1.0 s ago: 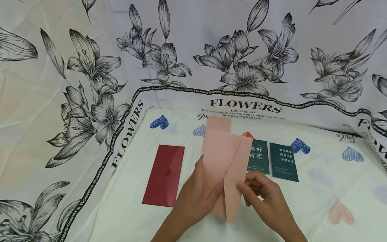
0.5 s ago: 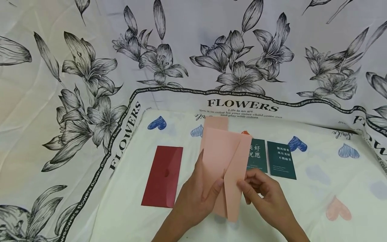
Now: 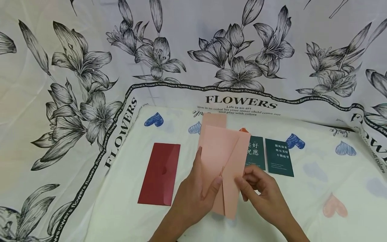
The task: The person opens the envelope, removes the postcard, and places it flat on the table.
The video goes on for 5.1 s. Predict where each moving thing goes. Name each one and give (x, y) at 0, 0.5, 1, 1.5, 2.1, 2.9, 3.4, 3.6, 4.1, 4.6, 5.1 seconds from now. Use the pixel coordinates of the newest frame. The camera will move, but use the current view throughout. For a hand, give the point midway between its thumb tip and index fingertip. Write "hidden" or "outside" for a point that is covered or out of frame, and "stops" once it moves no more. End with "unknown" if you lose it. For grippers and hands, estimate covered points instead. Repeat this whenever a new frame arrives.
pink envelope: (222, 170) (219, 169) (215, 172) (183, 164) (165, 170) stops
pink envelope: (213, 121) (213, 121) (213, 121) (213, 121) (213, 121) (213, 121) (213, 121) (212, 135) (216, 137) (211, 144) (205, 158)
left hand: (207, 162) (210, 169) (206, 171) (174, 160) (154, 165) (152, 165) (170, 166) (175, 167) (180, 168) (189, 157) (191, 155)
right hand: (234, 180) (229, 178) (223, 181) (228, 175) (232, 168) (227, 156) (220, 146) (219, 147) (225, 147) (225, 162) (222, 180)

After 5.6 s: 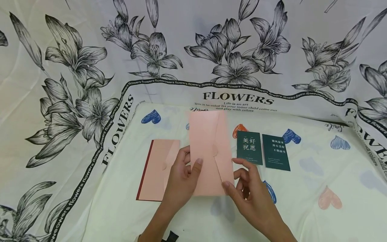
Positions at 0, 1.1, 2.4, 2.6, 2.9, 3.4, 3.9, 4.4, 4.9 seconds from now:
pink envelope: (210, 153) (219, 162) (224, 162) (224, 162) (228, 159) (224, 159) (222, 159) (218, 158) (216, 157)
green postcard with four large white characters: hidden (235, 151) (244, 154) (245, 154) (249, 152) (247, 161) (252, 161) (259, 161) (278, 160)
left hand: (196, 154) (207, 166) (209, 168) (208, 167) (207, 167) (204, 165) (201, 164) (198, 162) (194, 160)
right hand: (224, 172) (246, 167) (238, 171) (240, 170) (243, 168) (253, 164) (264, 162) (276, 161) (297, 162)

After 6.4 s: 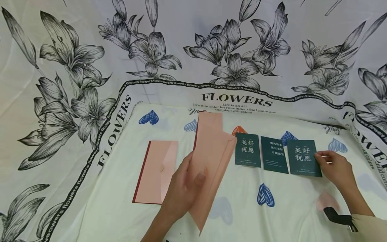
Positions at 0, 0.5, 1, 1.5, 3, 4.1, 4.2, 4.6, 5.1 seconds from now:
pink envelope: (209, 173) (210, 174) (212, 173) (213, 171) (220, 175) (215, 178) (215, 178) (208, 175) (172, 162)
green postcard with four large white characters: (304, 158) (301, 159) (299, 159) stops
left hand: (197, 161) (198, 163) (199, 166) (200, 166) (209, 175) (207, 176) (205, 177) (196, 174) (164, 161)
right hand: (317, 155) (312, 157) (309, 155) (263, 159) (231, 182) (223, 182) (222, 182) (222, 179) (231, 173)

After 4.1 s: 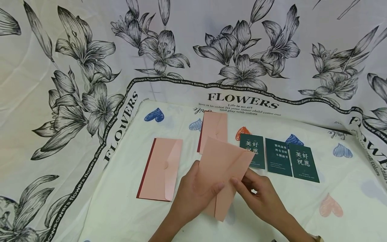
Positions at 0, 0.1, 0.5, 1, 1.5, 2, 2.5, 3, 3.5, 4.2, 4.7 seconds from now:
pink envelope: (221, 177) (221, 177) (214, 174) (178, 159) (166, 161) (163, 165) (164, 167) stops
pink envelope: (214, 131) (214, 131) (214, 131) (214, 131) (214, 131) (214, 131) (214, 131) (214, 131) (214, 131) (218, 135) (223, 138)
left hand: (213, 175) (212, 175) (202, 172) (170, 159) (156, 156) (150, 161) (149, 161) (151, 160) (170, 164) (174, 167) (176, 167)
right hand: (229, 182) (228, 181) (228, 179) (237, 173) (239, 174) (238, 174) (234, 170) (229, 155) (221, 143) (221, 140) (225, 144)

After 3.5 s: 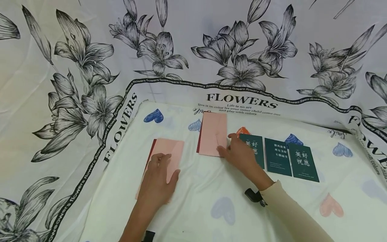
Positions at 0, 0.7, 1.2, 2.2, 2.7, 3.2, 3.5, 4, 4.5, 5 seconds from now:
pink envelope: (213, 134) (214, 135) (216, 137) (220, 171) (220, 188) (218, 190) (226, 204) (224, 201) (212, 197) (205, 193)
left hand: (169, 165) (173, 167) (175, 167) (197, 167) (194, 163) (197, 167) (207, 178) (209, 179) (204, 175) (197, 170)
right hand: (220, 143) (220, 140) (224, 144) (222, 182) (219, 196) (222, 190) (227, 178) (228, 179) (238, 180) (251, 180)

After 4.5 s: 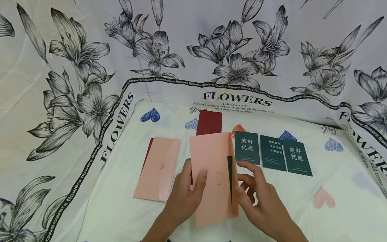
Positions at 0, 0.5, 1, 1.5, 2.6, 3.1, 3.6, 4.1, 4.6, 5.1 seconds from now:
pink envelope: (213, 178) (209, 177) (211, 178) (212, 179) (203, 175) (200, 172) (194, 167) (185, 163) (186, 163) (191, 166)
green postcard with four lines of white text: (230, 171) (228, 171) (233, 174) (234, 174) (234, 180) (242, 177) (255, 175) (258, 183) (254, 188) (249, 190)
left hand: (201, 171) (195, 166) (198, 169) (201, 172) (192, 171) (188, 168) (181, 163) (172, 161) (173, 160) (179, 163)
right hand: (235, 175) (248, 175) (236, 178) (230, 180) (248, 174) (259, 172) (272, 171) (273, 177) (267, 180) (260, 182)

